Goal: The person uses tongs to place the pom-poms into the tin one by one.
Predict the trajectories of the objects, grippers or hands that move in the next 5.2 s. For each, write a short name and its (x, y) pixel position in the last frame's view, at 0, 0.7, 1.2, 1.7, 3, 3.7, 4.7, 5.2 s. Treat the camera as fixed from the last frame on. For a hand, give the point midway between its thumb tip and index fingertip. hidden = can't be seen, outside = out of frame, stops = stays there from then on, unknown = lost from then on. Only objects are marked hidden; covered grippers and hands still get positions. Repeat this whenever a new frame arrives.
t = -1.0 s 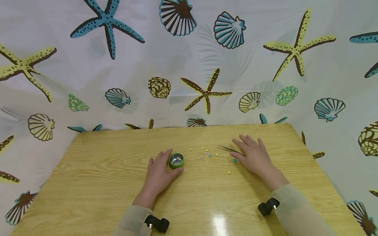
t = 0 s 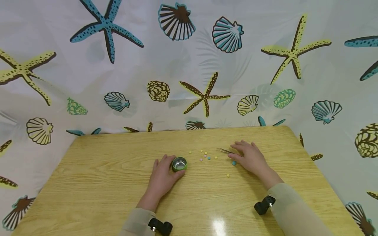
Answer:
small green tin: (179, 165) (187, 166) stops
metal tweezers (tongs): (230, 152) (231, 152) (230, 152) (231, 152) (238, 149) (247, 153) (249, 161) (248, 162)
left hand: (172, 159) (178, 161) stops
right hand: (216, 147) (215, 147) (214, 148) (214, 149) (221, 146) (231, 149) (232, 157) (232, 158)

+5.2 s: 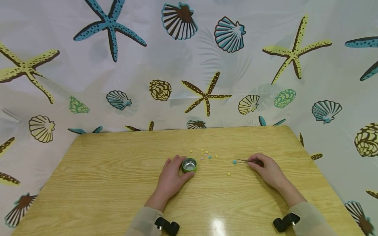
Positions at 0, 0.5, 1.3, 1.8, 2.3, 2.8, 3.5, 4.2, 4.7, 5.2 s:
metal tweezers (tongs): (249, 161) (249, 162) (237, 155) (221, 155) (210, 157) (206, 159) (207, 159) (211, 159) (223, 157) (238, 160)
large blue pom-pom: (234, 162) (235, 162) (223, 155) (206, 156) (195, 160) (192, 162) (190, 167) stops
right hand: (232, 157) (233, 158) (221, 151) (207, 152) (197, 154) (193, 155) (194, 156) (199, 155) (209, 154) (221, 156)

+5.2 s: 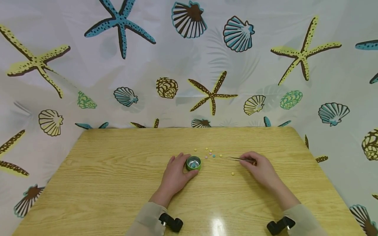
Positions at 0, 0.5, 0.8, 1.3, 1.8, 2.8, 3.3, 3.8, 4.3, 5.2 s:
metal tweezers (tongs): (242, 159) (250, 164) (251, 167) (250, 169) (248, 171) (248, 169) (242, 164) (232, 160) (223, 158) (213, 158)
yellow pom-pom: (233, 173) (233, 173) (233, 173) (233, 173) (233, 173) (232, 171) (227, 165) (218, 161) (208, 158) (199, 159)
right hand: (225, 155) (232, 160) (233, 163) (232, 165) (231, 166) (231, 164) (226, 160) (218, 157) (209, 154) (201, 154)

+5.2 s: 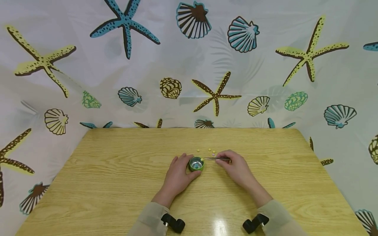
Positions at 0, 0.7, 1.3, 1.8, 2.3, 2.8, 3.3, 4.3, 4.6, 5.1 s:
metal tweezers (tongs): (216, 159) (215, 159) (217, 156) (215, 147) (212, 145) (211, 146) (210, 147) (213, 146) (214, 146) (215, 148)
yellow pom-pom: (202, 159) (199, 167) stops
right hand: (203, 155) (203, 156) (204, 152) (202, 144) (199, 143) (198, 143) (198, 144) (199, 143) (201, 143) (202, 145)

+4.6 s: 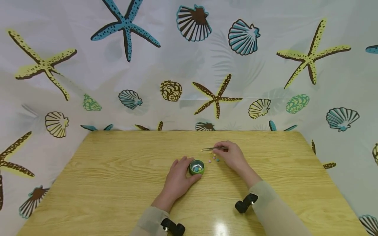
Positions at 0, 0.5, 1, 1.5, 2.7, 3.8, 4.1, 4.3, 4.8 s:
metal tweezers (tongs): (215, 148) (216, 151) (215, 155) (214, 158) (220, 153) (225, 149) stops
yellow pom-pom: (201, 150) (202, 152) (201, 157) (200, 162) (199, 167) stops
right hand: (201, 146) (202, 148) (202, 152) (201, 155) (206, 150) (210, 146) stops

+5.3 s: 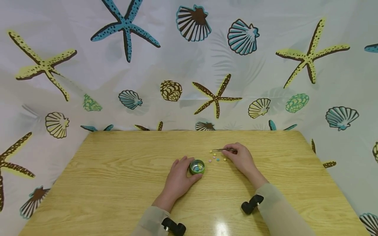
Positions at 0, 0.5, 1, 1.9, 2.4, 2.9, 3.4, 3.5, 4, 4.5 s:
metal tweezers (tongs): (224, 149) (227, 148) (224, 150) (216, 160) (215, 162) (215, 163) (219, 157) (221, 156) (228, 152) (230, 151)
yellow pom-pom: (210, 151) (213, 148) (209, 150) (202, 162) (200, 167) stops
right hand: (210, 147) (212, 145) (210, 147) (203, 156) (201, 158) (201, 158) (205, 154) (207, 152) (213, 149) (215, 148)

